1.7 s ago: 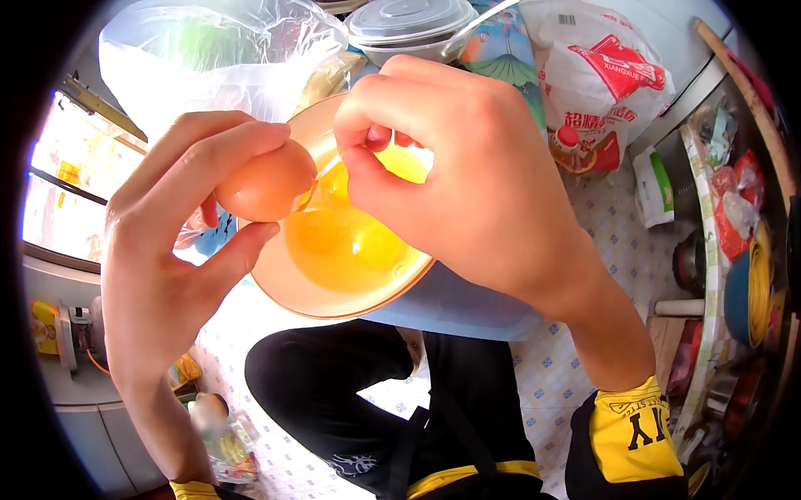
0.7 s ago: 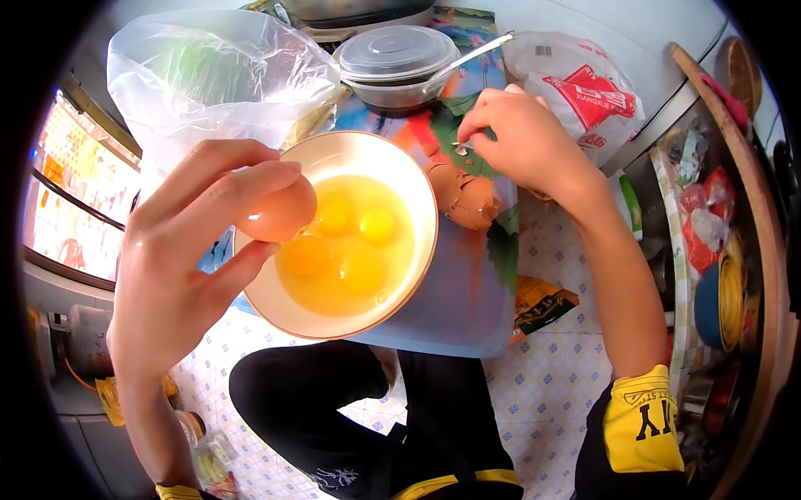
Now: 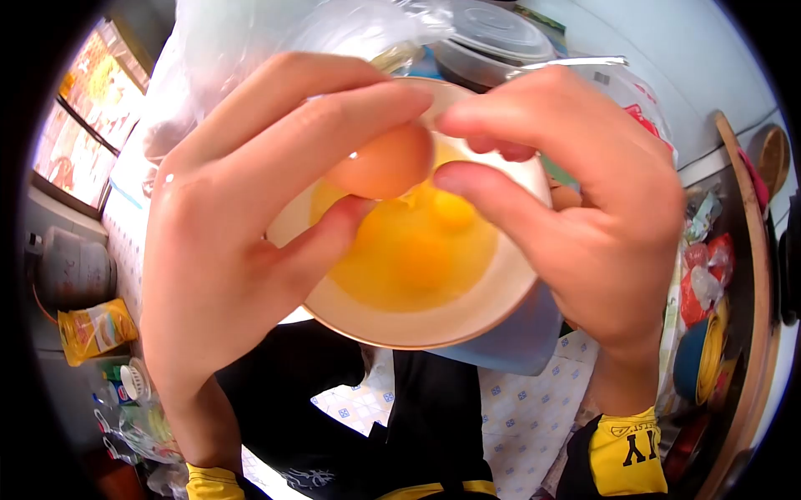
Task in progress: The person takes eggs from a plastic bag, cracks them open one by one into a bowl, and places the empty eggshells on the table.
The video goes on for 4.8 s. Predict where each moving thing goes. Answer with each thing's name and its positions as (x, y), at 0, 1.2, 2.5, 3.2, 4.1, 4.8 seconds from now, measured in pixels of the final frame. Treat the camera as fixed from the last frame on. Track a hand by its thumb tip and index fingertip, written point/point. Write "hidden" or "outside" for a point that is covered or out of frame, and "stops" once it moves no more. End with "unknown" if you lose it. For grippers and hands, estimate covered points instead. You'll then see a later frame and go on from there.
brown egg: (382, 157) (384, 126) (372, 123) (365, 122) (366, 122) (359, 122)
left hand: (329, 184)/(403, 96) (315, 174)/(379, 56) (339, 170)/(351, 55) (329, 172)/(359, 64) (324, 178)/(356, 66) (316, 180)/(352, 64)
right hand: (455, 186)/(453, 136) (477, 148)/(453, 94) (519, 128)/(522, 112) (564, 134)/(561, 133) (455, 150)/(459, 122) (488, 119)/(484, 105)

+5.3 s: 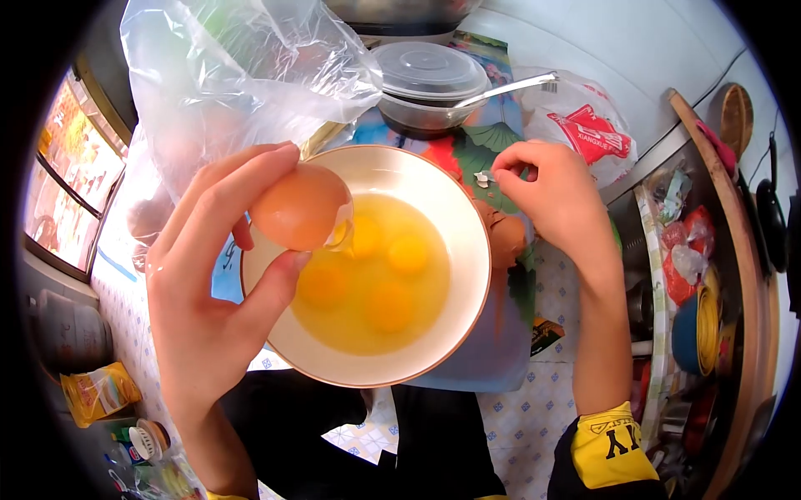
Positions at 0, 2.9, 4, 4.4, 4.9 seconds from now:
brown egg: (302, 207) (295, 188) (301, 176) (293, 180) (289, 187)
left hand: (280, 258)/(283, 159) (286, 226)/(246, 117) (293, 219)/(253, 120) (283, 220)/(242, 121) (282, 224)/(245, 133)

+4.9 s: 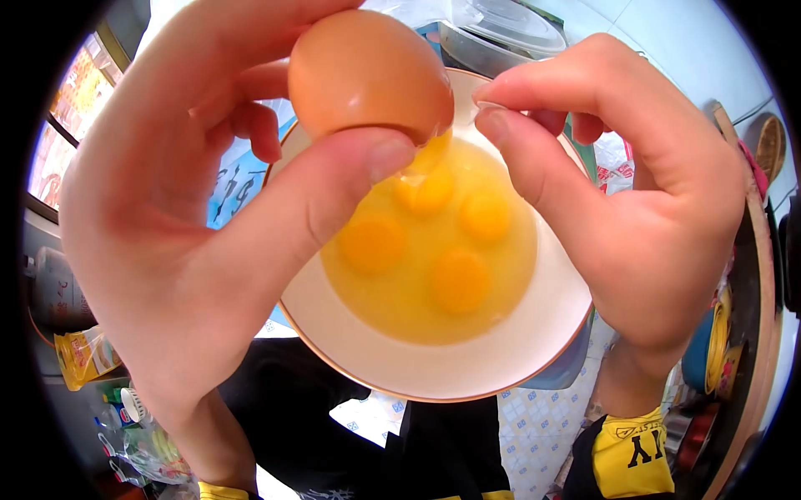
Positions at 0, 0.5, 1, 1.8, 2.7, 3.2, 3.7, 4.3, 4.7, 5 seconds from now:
brown egg: (370, 80) (351, 92) (373, 87) (380, 71) (360, 69) (368, 55) (360, 31) (367, 40) (360, 12) (398, 51)
left hand: (352, 132)/(310, 3) (340, 141)/(309, 18) (349, 139)/(347, 12) (384, 137)/outside (377, 112)/(333, 8) (361, 90)/outside (348, 75)/outside (392, 97)/outside (347, 77)/outside (362, 126)/outside

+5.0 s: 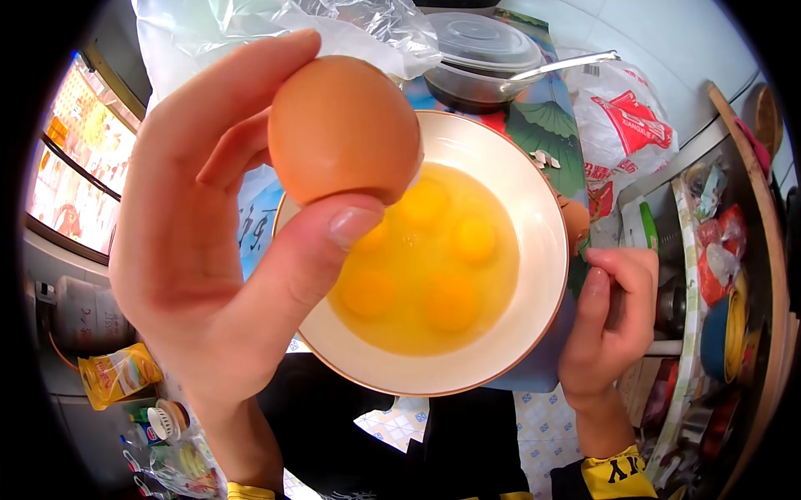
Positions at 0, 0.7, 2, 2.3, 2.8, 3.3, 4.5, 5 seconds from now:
brown egg: (344, 131) (335, 138) (315, 233) (301, 280) (564, 113) (530, 148) stops
left hand: (321, 204)/(250, 55) (315, 205)/(252, 58) (314, 268)/(294, 131) (292, 324)/(279, 204) (588, 110)/(559, 91) (561, 81)/(539, 70) (79, 329)/(88, 373) unknown
right hand: (596, 267)/(597, 251) (573, 275)/(606, 226) (564, 278)/(586, 233) (574, 271)/(592, 220) (645, 168)/(632, 177) (643, 218)/(624, 226) unknown

